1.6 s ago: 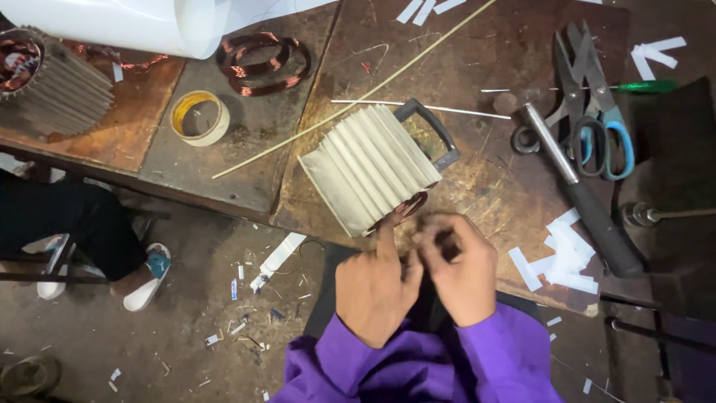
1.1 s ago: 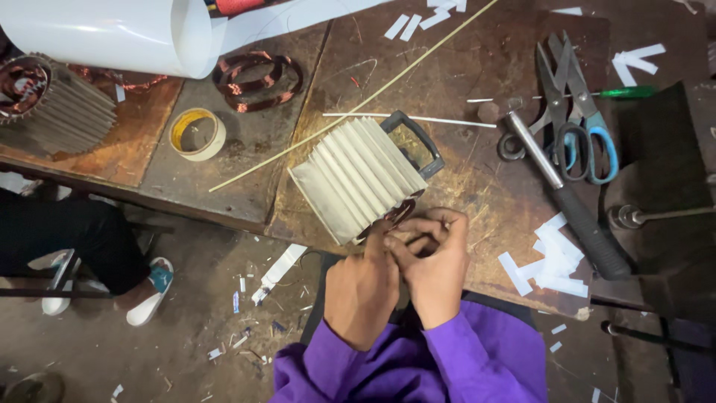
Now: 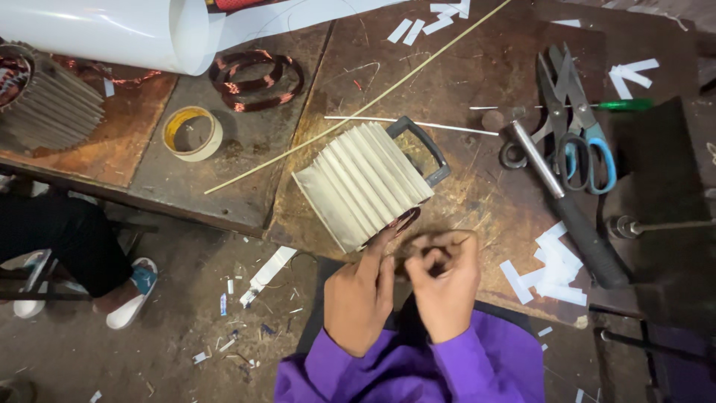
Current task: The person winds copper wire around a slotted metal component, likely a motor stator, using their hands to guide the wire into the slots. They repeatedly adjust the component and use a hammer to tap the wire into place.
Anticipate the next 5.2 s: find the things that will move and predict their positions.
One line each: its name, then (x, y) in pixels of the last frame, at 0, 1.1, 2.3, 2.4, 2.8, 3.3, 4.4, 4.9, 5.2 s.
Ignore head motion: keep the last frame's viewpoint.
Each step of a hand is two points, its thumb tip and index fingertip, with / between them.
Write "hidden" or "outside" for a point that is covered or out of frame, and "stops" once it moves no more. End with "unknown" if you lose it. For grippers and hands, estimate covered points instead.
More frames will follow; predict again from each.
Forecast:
left hand: (390, 259)/(390, 225) (390, 252)/(392, 230) (400, 256)/(396, 230) (397, 264)/(397, 234) (395, 271)/(406, 239) (396, 270)/(402, 240) (392, 245)/(388, 240) (381, 275)/(364, 263) (397, 252)/(390, 230)
right hand: (412, 248)/(438, 239) (407, 241)/(430, 237) (409, 249)/(414, 253) (405, 254)/(407, 259) (403, 258)/(399, 260) (405, 251)/(403, 257) (406, 239)/(408, 244) (446, 242)/(444, 225) (414, 235)/(404, 216)

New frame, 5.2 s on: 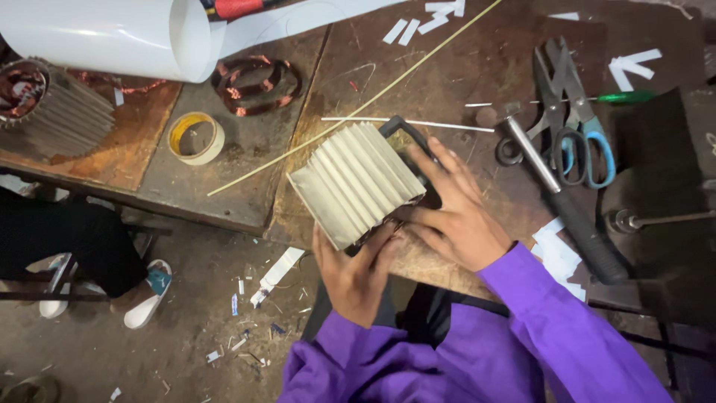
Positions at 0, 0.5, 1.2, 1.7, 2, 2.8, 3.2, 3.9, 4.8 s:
ribbed beige motor stator with black handle: (357, 184) (356, 176) (356, 174) (356, 170) (357, 169) (357, 171) (354, 171) (355, 170) (355, 193)
hammer with steel shaft and black grip: (554, 189) (554, 189) (554, 189) (554, 189) (554, 189) (554, 189) (554, 189) (554, 189) (555, 167)
left hand: (396, 248)/(386, 227) (382, 248)/(380, 226) (378, 236)/(374, 220) (371, 241)/(366, 219) (373, 253)/(362, 225) (374, 238)/(369, 212) (373, 230)/(362, 210) (369, 234)/(365, 212) (267, 175)/(305, 165)
right hand: (411, 232)/(400, 213) (401, 226)/(395, 208) (402, 227)/(398, 211) (406, 226)/(399, 206) (410, 233)/(401, 212) (403, 221)/(399, 203) (398, 221)/(397, 205) (395, 224)/(397, 208) (522, 168)/(543, 167)

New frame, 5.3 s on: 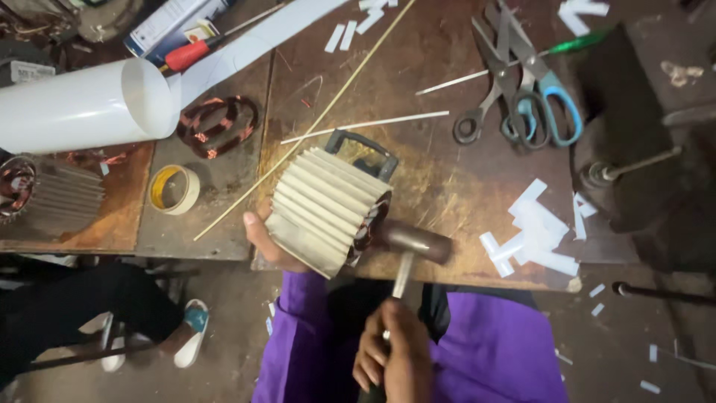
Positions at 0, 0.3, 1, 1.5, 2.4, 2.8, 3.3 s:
ribbed beige motor stator with black handle: (330, 209) (331, 208) (329, 205) (357, 147) (334, 183) stops
hammer with steel shaft and black grip: (395, 302) (386, 304) (416, 298) (406, 253) (510, 177) (489, 179) (489, 179)
left hand: (247, 217)/(291, 179) (249, 218)/(292, 179) (247, 207)/(288, 172) (290, 84)/(306, 107) (254, 168)/(286, 157) (260, 167)/(294, 168) (258, 167)/(294, 164)
right hand: (398, 311)/(386, 338) (382, 306)/(371, 340) (417, 295)/(392, 319) (403, 245)/(383, 269) (487, 188)/(501, 137) (383, 214)/(392, 214) (384, 213)/(387, 215)

